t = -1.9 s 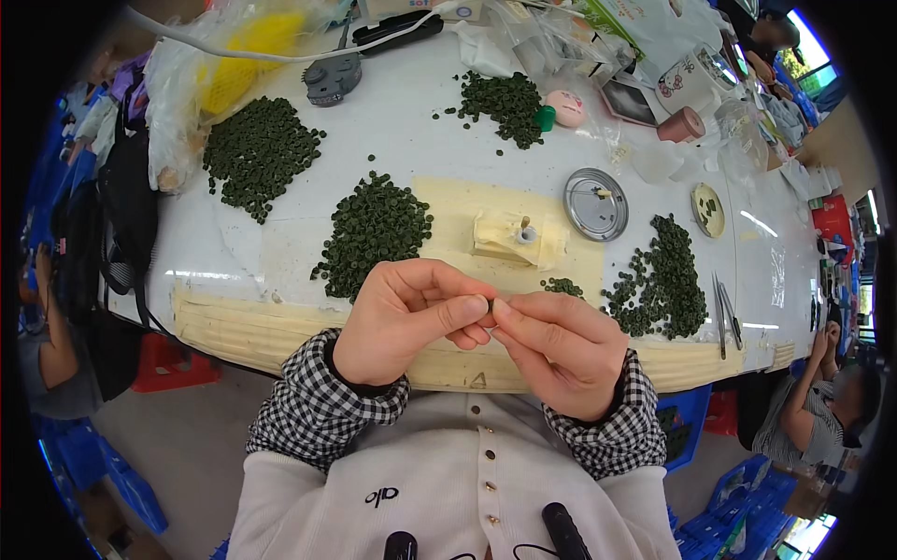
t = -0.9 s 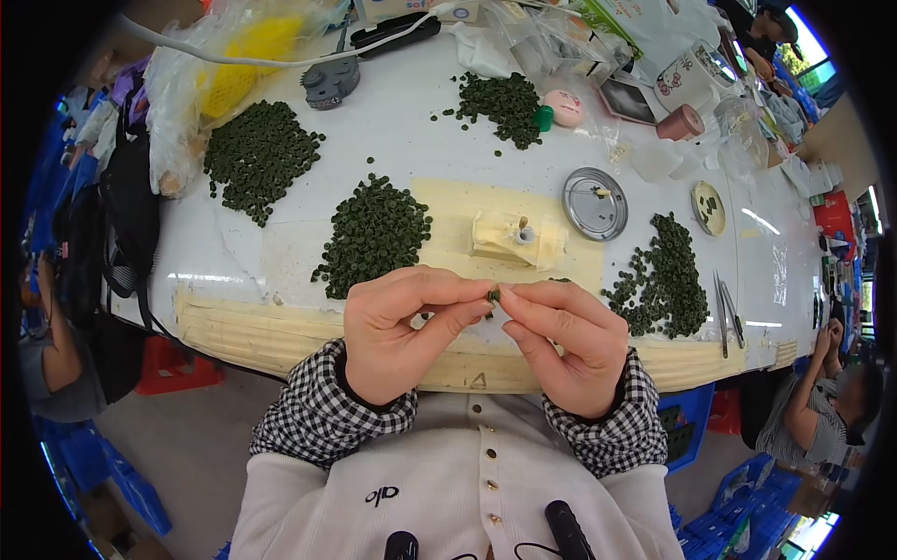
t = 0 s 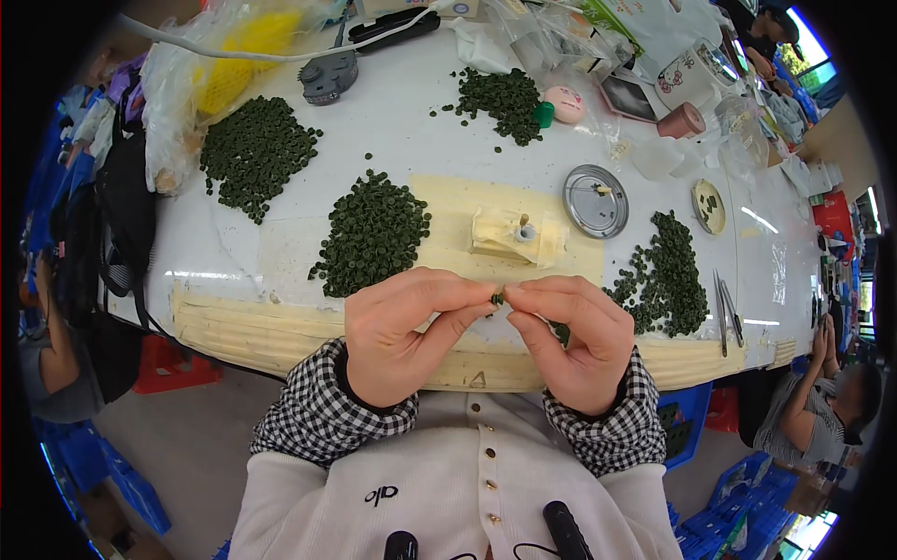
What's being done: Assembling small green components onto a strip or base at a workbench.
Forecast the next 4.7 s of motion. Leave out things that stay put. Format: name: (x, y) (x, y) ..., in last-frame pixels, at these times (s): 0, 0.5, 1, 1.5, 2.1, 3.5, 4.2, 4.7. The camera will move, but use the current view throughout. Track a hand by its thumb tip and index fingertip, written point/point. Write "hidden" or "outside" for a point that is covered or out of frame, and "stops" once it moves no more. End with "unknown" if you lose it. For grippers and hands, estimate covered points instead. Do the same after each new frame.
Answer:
needle glue applicator: (523, 221) (523, 221) (530, 278) (514, 285) (559, 241) (527, 219) stops
small green wheel assembly: (498, 297) (486, 285) (489, 291) (492, 292) (490, 291) (489, 290) (490, 292) (471, 285)
left hand: (475, 306)/(485, 285) (467, 296)/(472, 275) (471, 302)/(476, 285) (469, 303)/(480, 287) (471, 302)/(479, 282) (470, 300)/(479, 280) (473, 299)/(479, 281) (454, 294)/(459, 280)
right hand: (515, 314)/(514, 292) (534, 228)/(540, 201) (541, 270)/(545, 253) (518, 282)/(531, 267) (560, 235)/(568, 229) (525, 327)/(497, 289) (527, 323)/(504, 288) (607, 270)/(609, 252)

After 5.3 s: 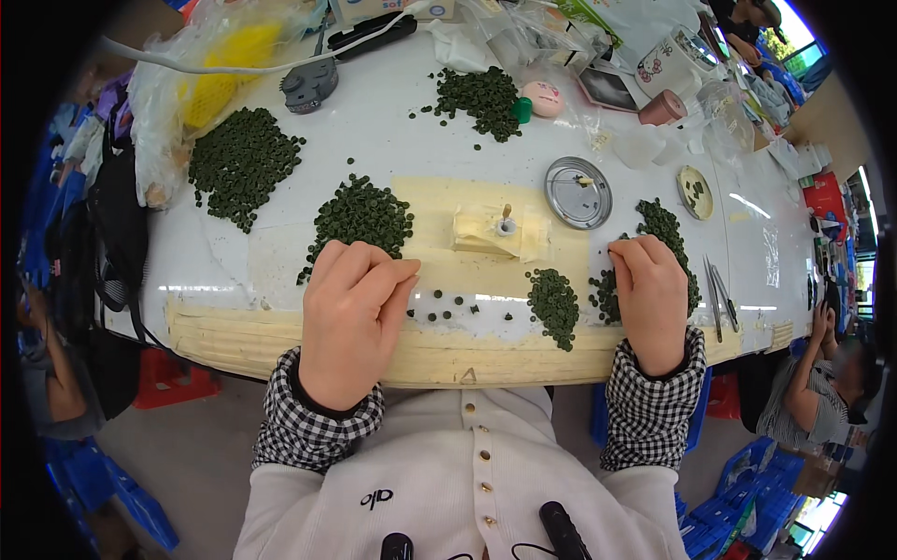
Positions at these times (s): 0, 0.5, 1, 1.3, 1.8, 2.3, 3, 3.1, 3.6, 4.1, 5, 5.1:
small green wheel assembly: hidden hidden hidden hidden hidden (481, 296) (482, 300) (482, 300) (474, 290) (479, 292) (468, 281) (462, 279)
left hand: (403, 280)/(409, 267) (392, 294)/(392, 284) (387, 277)/(387, 266) (454, 301)/(463, 280) (460, 294)/(467, 274) (464, 303)/(475, 281) (463, 303)/(476, 288) (464, 302)/(474, 289) (455, 301)/(465, 275) (462, 313)/(467, 287) (452, 296)/(456, 275) (451, 297)/(454, 274)
right hand: (618, 256)/(622, 252) (616, 254)/(625, 251) (626, 263)/(629, 251) (532, 313)/(523, 292) (522, 322)/(515, 296) (505, 310)/(503, 285) (498, 311)/(491, 284) (497, 312)/(489, 289) (490, 315)/(485, 287) (493, 320)/(485, 288) (562, 281)/(563, 258) (598, 272)/(599, 252)

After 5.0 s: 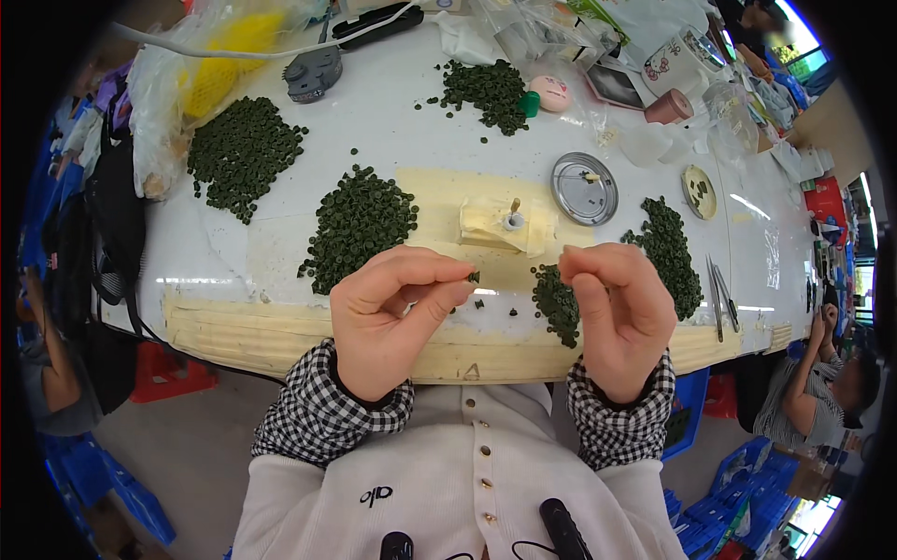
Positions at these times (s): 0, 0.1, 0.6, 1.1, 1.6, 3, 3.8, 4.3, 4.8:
small green wheel assembly: (474, 276) (468, 274) (456, 271) (452, 268) (448, 267) (438, 266) stops
small pile of flat green discs: (555, 301) (555, 301) (555, 301) (555, 301) (554, 298) (600, 256) stops
left hand: (457, 291)/(461, 270) (456, 292)/(460, 268) (441, 280)/(447, 262) (438, 282)/(441, 259) (435, 281)/(438, 257) (426, 279)/(430, 255) stops
right hand: (569, 278)/(571, 255) (605, 269)/(606, 250) (613, 308)/(617, 286) (606, 296)/(612, 284) (542, 345)/(542, 291) (595, 302)/(635, 277) (616, 297)/(627, 265) (573, 331)/(625, 258) (614, 312)/(654, 255)

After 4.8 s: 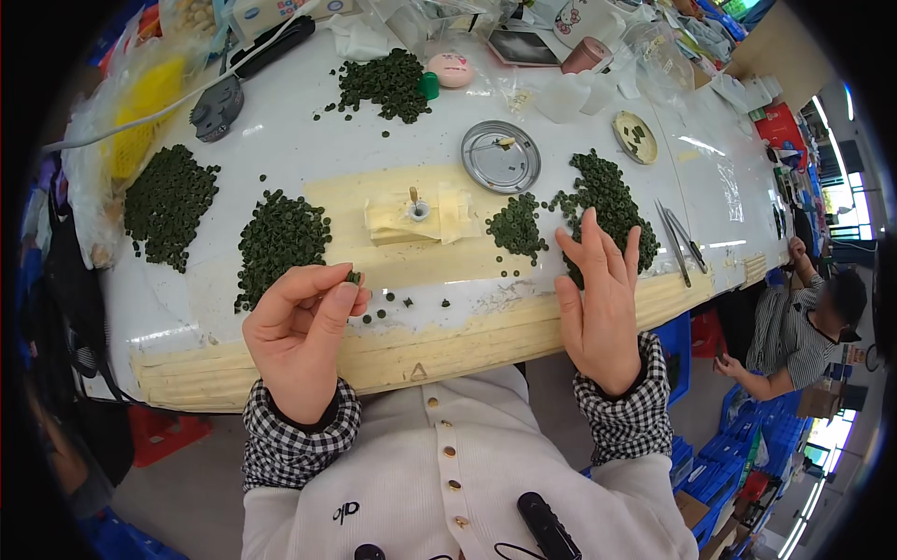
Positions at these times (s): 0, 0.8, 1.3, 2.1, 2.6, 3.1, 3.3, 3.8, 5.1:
small green wheel assembly: (353, 277) (354, 274) (352, 276) (351, 277) (358, 278) (363, 287) (369, 284) (383, 270) (388, 270)
small cluster of green wheel parts: hidden hidden hidden (543, 298) (531, 282) stops
left hand: (341, 289)/(343, 268) (340, 286)/(343, 265) (343, 288)/(342, 266) (338, 288)/(340, 267) (348, 292)/(349, 267) (350, 301)/(351, 276) (355, 298)/(357, 272) (373, 290)/(371, 261) (379, 293)/(376, 265)
right hand: (560, 279)/(590, 211) (535, 250)/(551, 246) (506, 307)/(506, 263) (525, 299)/(523, 279) (557, 259)/(555, 249) (580, 285)/(576, 270) (570, 275)/(567, 264) (430, 272)/(417, 256) (444, 196)/(452, 181)

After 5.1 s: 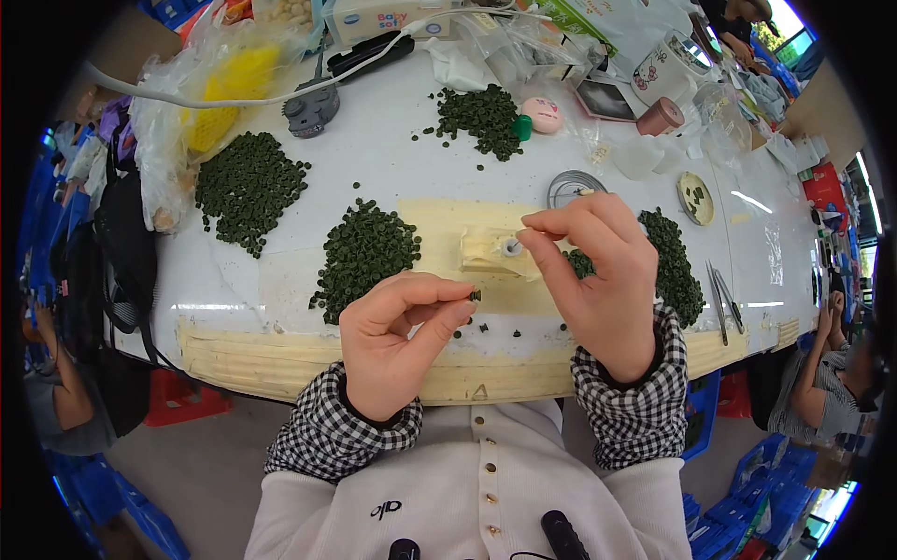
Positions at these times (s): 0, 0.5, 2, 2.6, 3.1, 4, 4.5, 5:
needle glue applicator: (519, 234) (513, 286) (509, 234) stops
small green wheel assembly: (474, 295) (482, 303) (471, 297) (481, 305) (485, 311) (479, 315) stops
left hand: (461, 315)/(465, 289) (468, 317)/(468, 297) (457, 313)/(460, 290) (466, 317)/(472, 297) (473, 322)/(474, 295) (461, 326)/(473, 316) (403, 304)/(410, 288) (461, 336)/(463, 324)
right hand: (535, 238)/(546, 227) (525, 278)/(522, 275) (538, 293)/(529, 258) (512, 341)/(490, 297) (513, 347)/(495, 304) (585, 317)/(588, 307) (560, 335)/(564, 327) (548, 336)/(554, 323)

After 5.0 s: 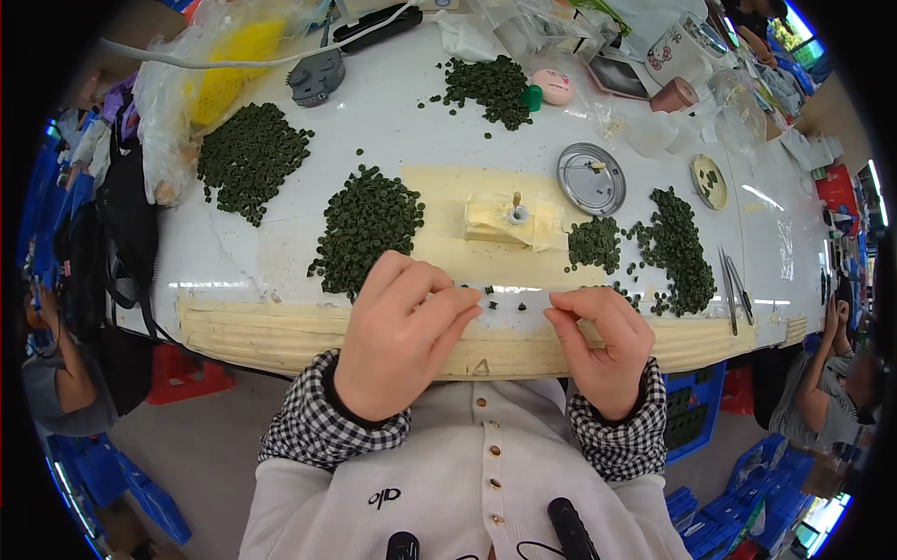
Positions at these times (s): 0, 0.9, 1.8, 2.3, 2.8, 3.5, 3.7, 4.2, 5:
small green wheel assembly: hidden (490, 286) (505, 306) (504, 310) (504, 285) (496, 285) (494, 285) (496, 285) (489, 278)
left hand: (463, 307)/(466, 295) (473, 285)/(491, 270) (484, 314)/(496, 294) (485, 314)/(496, 294) (484, 310)/(492, 281) (478, 301)/(482, 280) (480, 301)/(484, 280) (480, 300)/(484, 280) (471, 290)/(474, 270)
right hand: (554, 312)/(561, 297) (535, 320)/(534, 293) (509, 319)/(513, 296) (505, 324)/(508, 302) (509, 312)/(506, 281) (503, 315)/(499, 281) (502, 318)/(497, 284) (508, 311)/(503, 282) (524, 208)/(535, 191)

